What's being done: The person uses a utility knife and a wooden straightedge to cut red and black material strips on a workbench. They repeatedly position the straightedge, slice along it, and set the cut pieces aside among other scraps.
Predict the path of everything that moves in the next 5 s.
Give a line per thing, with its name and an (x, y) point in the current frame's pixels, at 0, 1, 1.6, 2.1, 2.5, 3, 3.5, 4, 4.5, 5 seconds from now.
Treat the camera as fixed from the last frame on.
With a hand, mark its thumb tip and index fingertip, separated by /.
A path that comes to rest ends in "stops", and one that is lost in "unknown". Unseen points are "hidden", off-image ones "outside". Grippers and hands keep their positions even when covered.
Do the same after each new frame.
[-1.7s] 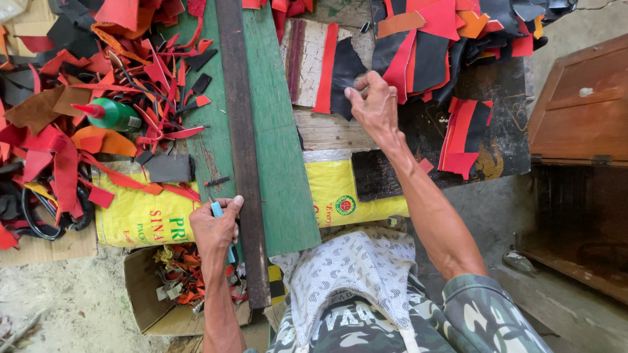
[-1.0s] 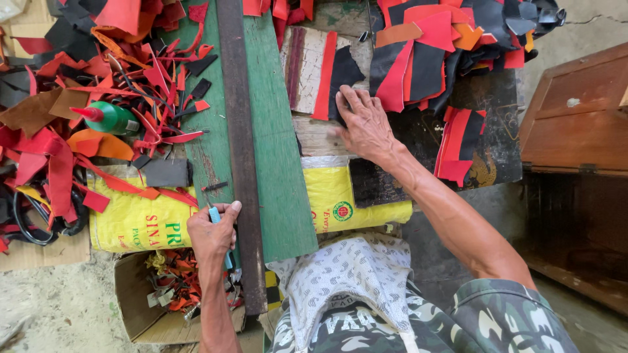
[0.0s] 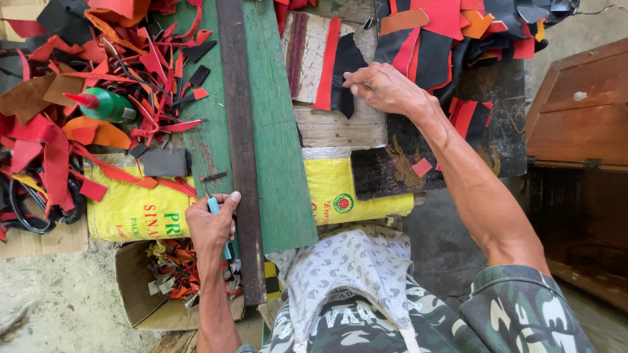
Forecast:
blue utility knife: (215, 209) (215, 209) (215, 209) (216, 208) (218, 209) (228, 227) (224, 229) (240, 229) (263, 212) (261, 206)
long dark wooden straightedge: (242, 149) (242, 148) (243, 148) (244, 149) (243, 147) (243, 169) (241, 174) (253, 172) (270, 163) (268, 161)
red leather strip: (328, 65) (328, 65) (328, 65) (328, 65) (328, 65) (328, 65) (316, 55) (278, 77) (241, 100) (238, 91)
black leather piece: (344, 74) (345, 74) (343, 74) (342, 75) (342, 72) (345, 68) (339, 65) (274, 86) stops
left hand: (235, 193)/(232, 201) (235, 193)/(232, 201) (236, 193)/(233, 202) (235, 193)/(234, 201) (238, 196)/(235, 200) (245, 218)/(242, 224) (239, 219)/(243, 221) (253, 218)/(261, 225) (276, 201)/(272, 211) (273, 197)/(264, 214)
right hand: (361, 88)/(347, 81) (361, 87)/(357, 76) (350, 80)/(353, 74) (338, 91)/(348, 73) (329, 96)/(349, 64) (332, 92)/(361, 24) (342, 46)/(345, 35) (273, 63)/(277, 43) (283, 131)/(275, 97) (286, 133)/(278, 113)

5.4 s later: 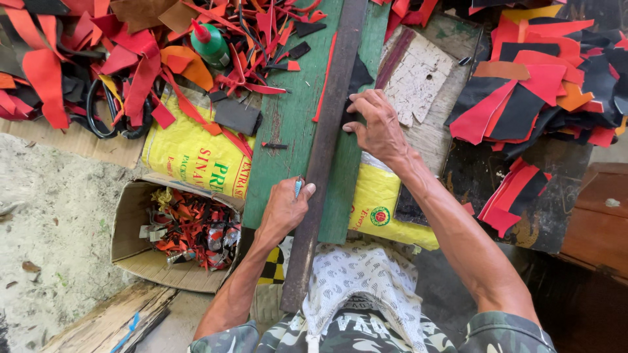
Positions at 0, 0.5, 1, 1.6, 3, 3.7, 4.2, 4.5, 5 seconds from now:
blue utility knife: (298, 189) (266, 177) (254, 174) (260, 128) (372, 125) (378, 121) stops
long dark wooden straightedge: (323, 150) (304, 143) (288, 137) (295, 114) stops
red leather strip: (325, 77) (328, 111) (330, 79) (336, 75) (312, 81) stops
black leather piece: (357, 81) (348, 84) (348, 87) (350, 92) (424, 107) (423, 96) (415, 102) (413, 106) (418, 104)
left hand: (312, 185)/(299, 196) (285, 174)/(287, 179) (268, 165)/(263, 170) (284, 116)/(284, 117) (408, 128)/(404, 128) (404, 115)/(396, 129) (400, 118)/(395, 121) stops
right hand: (348, 129)/(352, 110) (348, 129)/(348, 103) (349, 132)/(349, 110) (350, 83)/(356, 68) (440, 81)/(446, 76) (439, 66)/(447, 62) (450, 64)/(448, 58) (467, 70)/(467, 66) (450, 88)/(438, 86)

